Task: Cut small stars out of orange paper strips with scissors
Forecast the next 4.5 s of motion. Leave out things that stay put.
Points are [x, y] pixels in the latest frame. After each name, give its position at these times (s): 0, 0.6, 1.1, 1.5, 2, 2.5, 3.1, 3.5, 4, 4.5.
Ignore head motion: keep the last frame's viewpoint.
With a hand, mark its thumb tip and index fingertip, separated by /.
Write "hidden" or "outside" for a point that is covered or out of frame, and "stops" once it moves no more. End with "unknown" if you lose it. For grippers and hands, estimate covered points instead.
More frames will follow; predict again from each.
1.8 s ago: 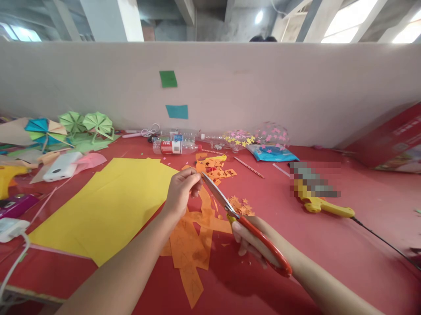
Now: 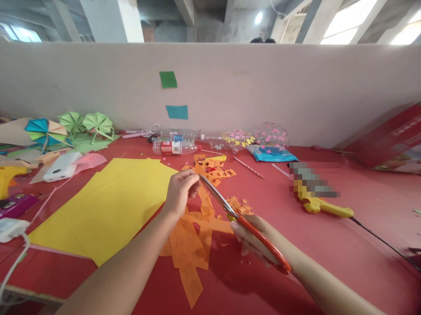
left hand: [197, 176]/[197, 187] [200, 177]/[198, 185] [202, 180]/[200, 187] [202, 180]/[201, 187] [201, 180]/[200, 187] [199, 174]/[198, 184] [200, 178]/[197, 187] [207, 178]/[206, 189] [200, 176]/[201, 185] [200, 176]/[201, 185]
right hand: [222, 227]/[243, 240] [224, 224]/[240, 241] [225, 225]/[240, 240] [226, 220]/[243, 241] [223, 223]/[244, 240] [222, 224]/[246, 238] [225, 225]/[244, 240] [225, 218]/[243, 238] [224, 224]/[242, 239] [225, 221]/[242, 240]

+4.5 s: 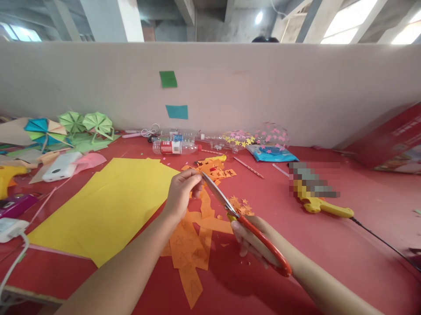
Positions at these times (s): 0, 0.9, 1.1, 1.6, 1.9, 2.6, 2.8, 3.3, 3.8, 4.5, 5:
red-handled scissors: [239, 218] [238, 217] [237, 217] [238, 217] [237, 217] [238, 217] [238, 217] [239, 212] [257, 196] [263, 191] [262, 190]
orange paper strip with star cutouts: [202, 170] [201, 170] [202, 171] [202, 173] [203, 177] [204, 177] [204, 174] [204, 184] [206, 192] [202, 178] [199, 142]
left hand: [200, 176]/[201, 185] [198, 175]/[198, 184] [198, 175]/[197, 181] [199, 177]/[199, 186] [203, 178]/[202, 188] [203, 178]/[203, 189] [202, 177]/[201, 189] [200, 178]/[199, 187] [211, 185]/[208, 193] [209, 180]/[208, 181] [198, 145]/[202, 141]
right hand: [224, 222]/[242, 240] [223, 223]/[245, 239] [223, 223]/[243, 239] [225, 224]/[243, 241] [226, 222]/[241, 241] [225, 220]/[244, 239] [224, 221]/[245, 240] [227, 216]/[245, 235] [244, 192]/[248, 212] [251, 189]/[251, 205] [250, 190]/[250, 205]

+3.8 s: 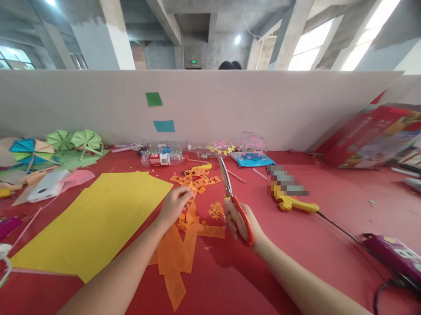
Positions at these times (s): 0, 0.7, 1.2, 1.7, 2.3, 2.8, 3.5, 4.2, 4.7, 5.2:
red-handled scissors: [234, 199] [239, 194] [239, 194] [237, 197] [234, 199] [228, 203] [249, 199] [250, 199] [238, 200] [228, 207]
orange paper strip with star cutouts: [191, 199] [185, 186] [181, 154] [181, 177] stops
long orange paper strip: [191, 211] [191, 211] [191, 211] [195, 209] [190, 207] [211, 210] [217, 198] [213, 190] [202, 201] [180, 197]
left hand: [195, 193]/[193, 200] [193, 188]/[193, 189] [181, 158]/[185, 154] [196, 214]/[198, 205] [197, 200]/[190, 202] [212, 210]/[205, 216] [200, 203]/[200, 200] [188, 179]/[200, 184] [217, 211]/[213, 223] [196, 192]/[198, 207]
right hand: [222, 197]/[228, 215] [229, 194]/[230, 209] [229, 194]/[230, 209] [226, 197]/[229, 211] [222, 200]/[230, 213] [214, 213]/[221, 220] [231, 200]/[237, 211] [232, 198]/[236, 205] [220, 207]/[227, 217] [213, 211]/[225, 223]

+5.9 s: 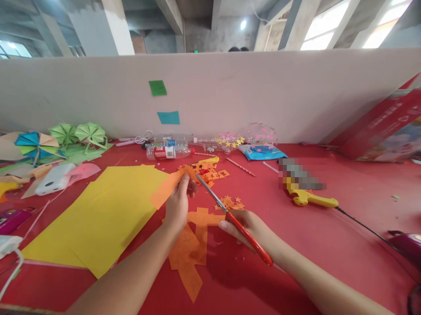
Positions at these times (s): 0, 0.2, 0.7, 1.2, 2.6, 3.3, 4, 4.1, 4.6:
long orange paper strip: [171, 185] [171, 185] [175, 188] [176, 192] [168, 185] stops
left hand: [187, 175]/[192, 186] [186, 175]/[192, 185] [191, 177]/[196, 194] [192, 178]/[198, 197] [189, 177]/[193, 194] [189, 178]/[192, 193] [189, 178]/[193, 190] [189, 178]/[193, 189] [187, 176]/[190, 186]
right hand: [215, 225]/[239, 230] [214, 225]/[239, 230] [215, 226]/[240, 232] [216, 221]/[232, 235] [215, 223]/[236, 235] [214, 225]/[237, 234] [216, 224]/[234, 235] stops

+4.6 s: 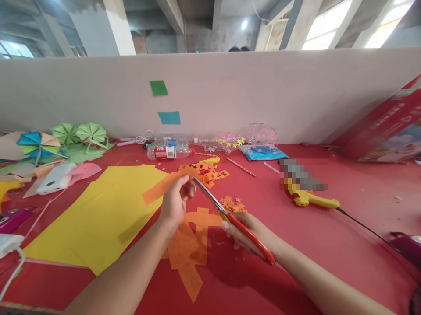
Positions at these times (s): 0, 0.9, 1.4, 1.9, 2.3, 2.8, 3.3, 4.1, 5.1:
red-handled scissors: [230, 218] [227, 220] [241, 206] [234, 212] [232, 215] [233, 215] [233, 215] [233, 212] [238, 207]
long orange paper strip: [168, 184] [186, 189] [192, 174] [192, 194] [196, 199] [196, 199] [192, 198] [190, 188] [192, 178]
left hand: [188, 176]/[191, 186] [195, 182]/[199, 200] [168, 166]/[172, 168] [196, 173]/[196, 178] [197, 177]/[196, 183] [197, 177]/[195, 183] [195, 176]/[194, 184] [196, 173]/[196, 179] [186, 167]/[191, 175]
right hand: [215, 226]/[232, 236] [213, 224]/[227, 242] [231, 208]/[242, 230] [218, 217]/[236, 232] [220, 219]/[234, 236] [219, 215]/[233, 236] [217, 219]/[236, 234] [217, 218]/[240, 231] [227, 206]/[236, 231]

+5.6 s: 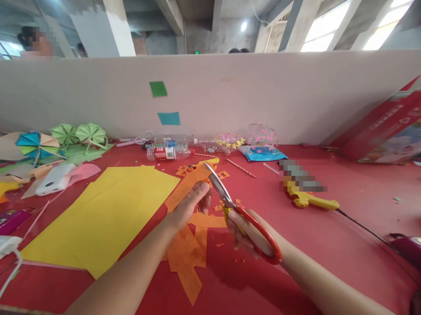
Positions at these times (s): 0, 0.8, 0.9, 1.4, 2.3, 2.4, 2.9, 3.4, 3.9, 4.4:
red-handled scissors: [237, 208] [232, 216] stops
long orange paper strip: [186, 185] [168, 171] [168, 167] [169, 165] [170, 163] [170, 163] [172, 162] [172, 163] [168, 176] [173, 186]
left hand: [208, 183]/[211, 199] [191, 174]/[194, 185] [190, 174]/[192, 185] [191, 176]/[188, 186] [190, 176]/[187, 185] [191, 176]/[187, 185] [190, 177]/[188, 184] [190, 177]/[187, 186] [191, 177]/[192, 186] [193, 179]/[198, 192]
right hand: [227, 209]/[235, 232] [219, 221]/[235, 238] [219, 222]/[234, 238] [221, 222]/[235, 240] [219, 220]/[235, 238] [219, 220]/[235, 238] [218, 223]/[237, 238] [217, 224]/[237, 237] [217, 219]/[233, 238] [218, 219]/[230, 239]

